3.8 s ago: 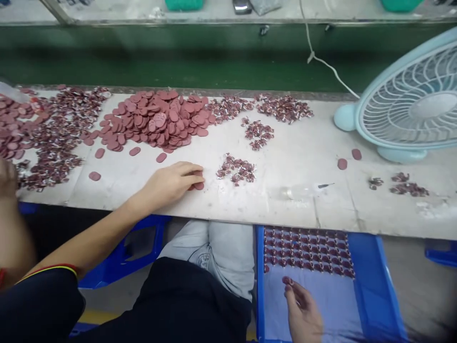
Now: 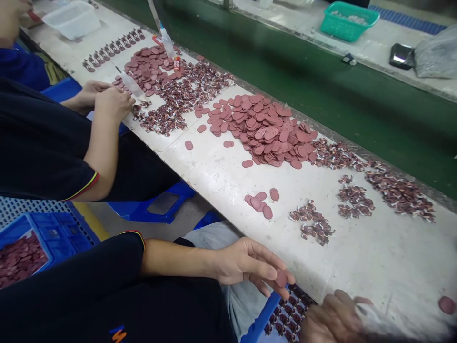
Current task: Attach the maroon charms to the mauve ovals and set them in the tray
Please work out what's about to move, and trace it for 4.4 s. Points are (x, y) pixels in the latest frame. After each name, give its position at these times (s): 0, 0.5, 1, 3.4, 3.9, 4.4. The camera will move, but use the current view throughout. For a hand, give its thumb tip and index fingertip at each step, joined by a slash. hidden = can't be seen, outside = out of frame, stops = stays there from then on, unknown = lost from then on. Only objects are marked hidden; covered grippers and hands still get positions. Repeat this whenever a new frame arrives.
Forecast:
mauve oval: (281, 278) (268, 253) (263, 250) hidden (261, 339) hidden
left hand: (277, 277)/(284, 271) (268, 252)/(271, 247) (264, 250)/(268, 247) (257, 213)/(263, 211) (259, 211)/(275, 208) (258, 215)/(271, 214)

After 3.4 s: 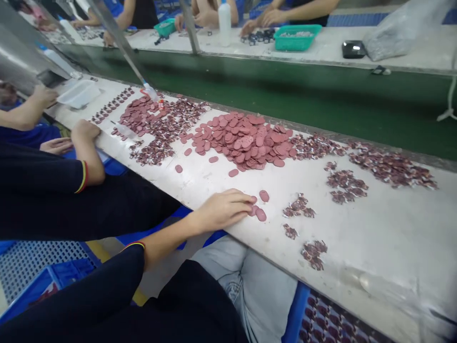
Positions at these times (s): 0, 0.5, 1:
left hand: (248, 216)/(254, 214) (248, 214)/(261, 208) (245, 218)/(256, 214)

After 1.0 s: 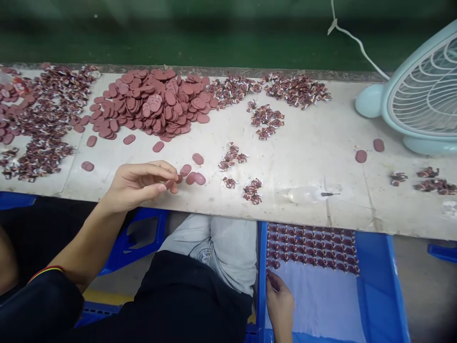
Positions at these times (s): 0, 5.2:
mauve oval: (174, 180) (209, 233)
left hand: (168, 188)/(174, 179) (200, 246)/(213, 236)

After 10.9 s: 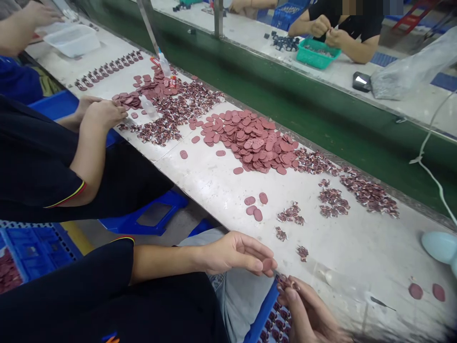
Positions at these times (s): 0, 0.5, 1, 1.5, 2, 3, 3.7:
mauve oval: (268, 266) (274, 281) (280, 287) outside outside outside outside
maroon charm: hidden (278, 280) (284, 286) outside outside outside outside
left hand: (266, 269)/(274, 257) (268, 289)/(268, 278) (278, 295)/(275, 287) (252, 229)/(261, 229) (251, 218)/(255, 219) (253, 215)/(257, 218) (253, 215)/(257, 218)

